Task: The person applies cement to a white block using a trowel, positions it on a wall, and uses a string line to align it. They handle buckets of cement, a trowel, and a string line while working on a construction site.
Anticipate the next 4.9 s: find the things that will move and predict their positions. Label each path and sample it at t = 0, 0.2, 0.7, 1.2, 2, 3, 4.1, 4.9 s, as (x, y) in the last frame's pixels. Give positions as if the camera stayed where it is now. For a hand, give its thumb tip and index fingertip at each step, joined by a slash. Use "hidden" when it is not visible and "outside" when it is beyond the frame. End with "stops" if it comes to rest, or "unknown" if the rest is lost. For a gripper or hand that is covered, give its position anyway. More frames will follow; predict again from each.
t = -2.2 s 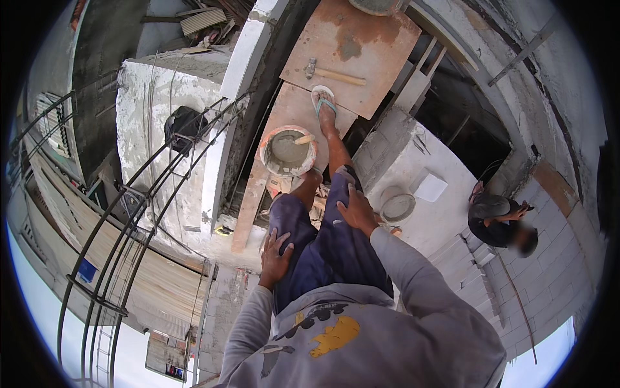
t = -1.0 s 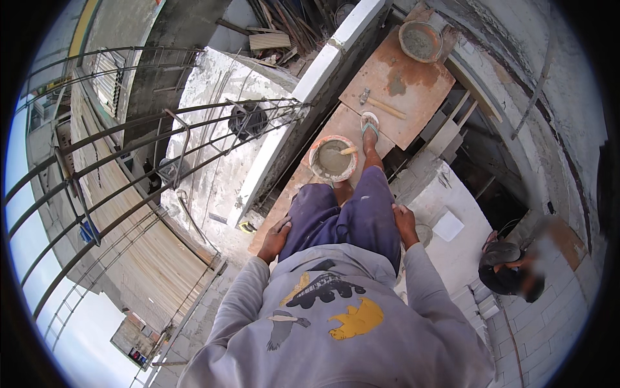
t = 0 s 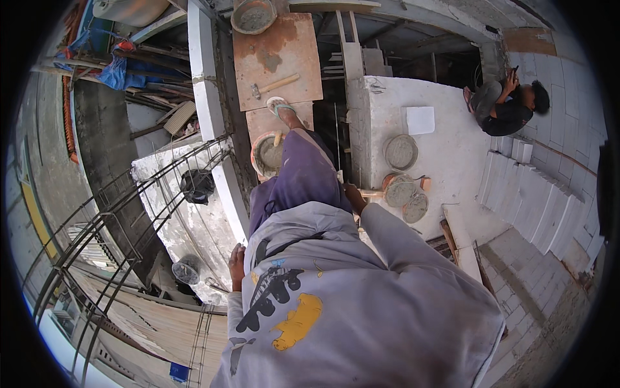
small tape measure with strap: hidden hidden hidden hidden hidden hidden (407, 188) (426, 161)
left hand: (240, 249)/(239, 243) (235, 239)/(237, 234) (317, 230)/(318, 224) (344, 152)/(341, 149) (332, 145)/(333, 146) (413, 91)/(410, 89) (408, 174)/(411, 176) (422, 157)/(425, 160)
right hand: (335, 186)/(337, 188) (341, 180)/(344, 182) (285, 63)/(292, 63) (203, 141)/(208, 134) (199, 145)/(204, 139) (256, 134)/(257, 128) (348, 130)/(342, 135) (349, 116)/(336, 123)

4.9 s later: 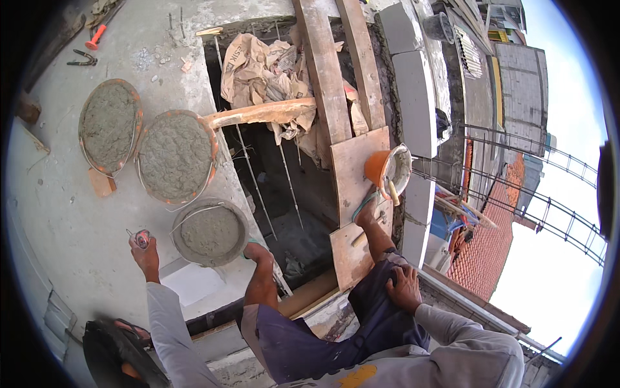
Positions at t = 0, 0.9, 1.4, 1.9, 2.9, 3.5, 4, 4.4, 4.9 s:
white block: (194, 281) (194, 281) (194, 281) (185, 281) (222, 325) (418, 278) (464, 293) (470, 295) (423, 276)
small tape measure with strap: (142, 240) (249, 340) (239, 313) (208, 294) (229, 371) (354, 339) (492, 278) (511, 267) (476, 289)
left hand: (151, 238)/(137, 232) (244, 331)/(235, 329) (228, 314)/(232, 309) (202, 295)/(206, 289) (218, 367)/(222, 361) (351, 329)/(341, 316) (443, 316)/(482, 269) (473, 303)/(492, 269) (435, 327)/(455, 272)
right hand: (390, 284)/(395, 268) (323, 289)/(319, 279) (222, 293)/(212, 281) (198, 269)/(192, 251) (233, 319)/(225, 282) (448, 279)/(421, 268) (473, 288)/(450, 293) (461, 291)/(443, 295) (404, 196)/(397, 194)

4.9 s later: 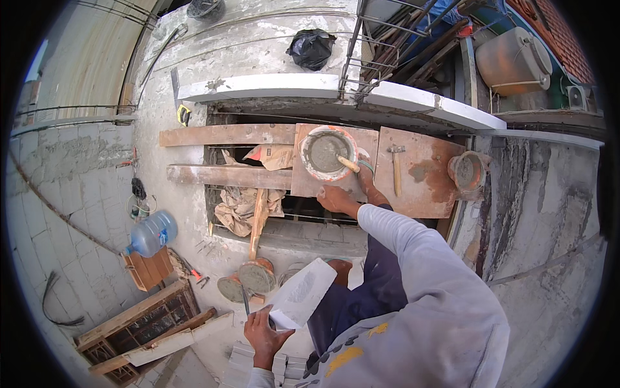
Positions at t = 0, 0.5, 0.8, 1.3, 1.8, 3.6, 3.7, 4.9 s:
white block: (302, 294) (317, 312) (314, 288) (312, 215) (381, 152) (431, 159) (430, 162) (426, 152)
white-stained orange mortar bucket: (329, 153) (329, 153) (329, 153) (405, 157) (436, 188) (438, 203) stops
wooden-handled trowel: (342, 160) (342, 160) (342, 160) (342, 160) (342, 160) (432, 213) (430, 216) (426, 225)
small tape measure with strap: (265, 322) (307, 343) (291, 319) (318, 236) (351, 124) hidden hidden hidden
left hand: (293, 331)/(270, 308) (326, 339)/(302, 338) (314, 321)/(291, 310) (294, 248)/(281, 222) (355, 162)/(362, 130) (427, 155)/(436, 148) stops
right hand: (319, 197)/(322, 192) (305, 157)/(304, 154) (330, 165)/(336, 164) (402, 171)/(405, 172) (434, 197)/(436, 199) (420, 220)/(423, 222) (417, 223)/(420, 224) (408, 215)/(416, 218)

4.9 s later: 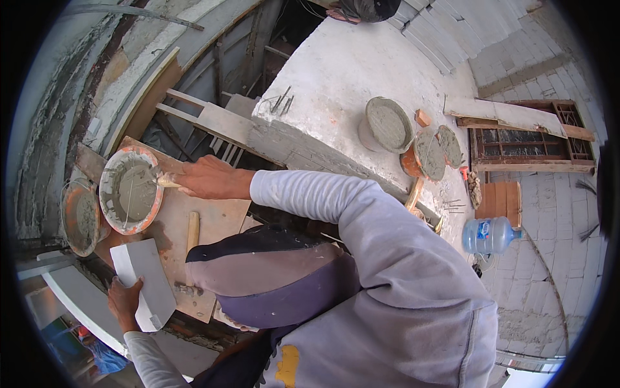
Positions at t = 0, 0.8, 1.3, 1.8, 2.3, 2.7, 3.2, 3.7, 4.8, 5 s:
wooden-handled trowel: (155, 179) (143, 197) (172, 173) (147, 192) (135, 188) (153, 182) (152, 178) (155, 173) (150, 181) (146, 182)
left hand: (141, 281)/(120, 278) (148, 216)/(135, 208) (137, 209)/(131, 205) (134, 255)/(115, 252) (149, 284)/(125, 282) (150, 289)/(128, 288) (151, 291)/(128, 289) (150, 292)/(128, 290) (151, 283)/(128, 282) (151, 282)/(128, 281)
right hand: (189, 190)/(176, 177) (205, 174)/(185, 163) (239, 156)/(223, 143) (209, 152)/(216, 154) (202, 176)/(187, 162) (215, 182)/(197, 169) (211, 183)/(192, 169) (213, 182)/(193, 167) (212, 171)/(194, 158) (209, 171)/(192, 158)

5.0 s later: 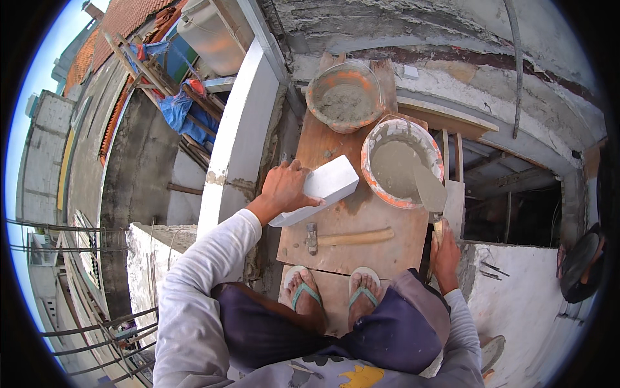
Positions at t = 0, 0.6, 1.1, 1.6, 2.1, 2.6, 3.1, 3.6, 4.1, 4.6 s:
wooden-handled trowel: (433, 200) (428, 201) (430, 215) (400, 175) (400, 175) (400, 175) (400, 175) (400, 175) (417, 189) (428, 204)
small tape measure with strap: hidden hidden (297, 171) (275, 173) (256, 248) (249, 251) (249, 252) (257, 219) (298, 178) (331, 241)
left hand: (320, 207)/(306, 174) (319, 208)/(306, 175) (313, 180)/(299, 162) (282, 169)/(286, 167) (266, 244)/(278, 234) (254, 246)/(269, 237) (256, 246)/(270, 237) (277, 218)/(276, 203) (313, 183)/(309, 169) (334, 254)/(347, 219)
right hand: (434, 239)/(443, 220) (433, 238)/(439, 220) (443, 241)/(434, 243) (436, 187)/(437, 171) (287, 126)/(289, 126) (285, 129)/(286, 129) (281, 140)/(282, 142) (369, 158)/(365, 140) (432, 207)/(440, 197) (434, 224)/(430, 213)

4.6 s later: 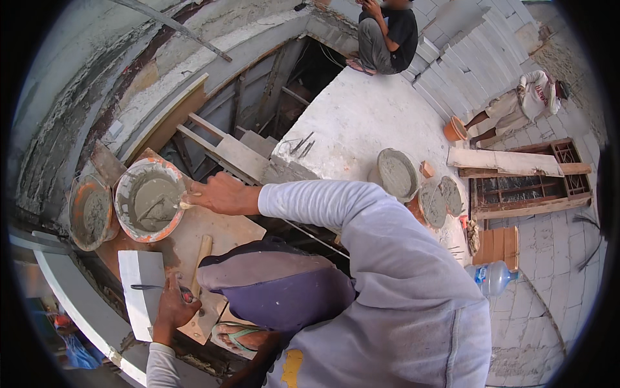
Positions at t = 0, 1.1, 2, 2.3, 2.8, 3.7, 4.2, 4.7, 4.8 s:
wooden-handled trowel: (172, 204) (189, 207) (194, 214) (190, 209) (179, 206) (190, 213) (191, 216) (191, 214) (183, 219)
small tape measure with strap: (187, 296) (185, 287) (181, 271) stops
left hand: (197, 300)/(175, 272) (194, 296)/(183, 279) (185, 275)/(177, 262) (184, 269)/(176, 255) (187, 274)/(177, 258) (186, 280)/(172, 252) (183, 281)/(167, 252) stops
right hand: (211, 199)/(200, 198) (217, 226)/(211, 205) (220, 234)/(211, 212) (220, 232)/(211, 210) (216, 236)/(206, 215) (214, 236)/(209, 219) (215, 235)/(210, 219) (218, 236)/(211, 222) (215, 238)/(208, 224)

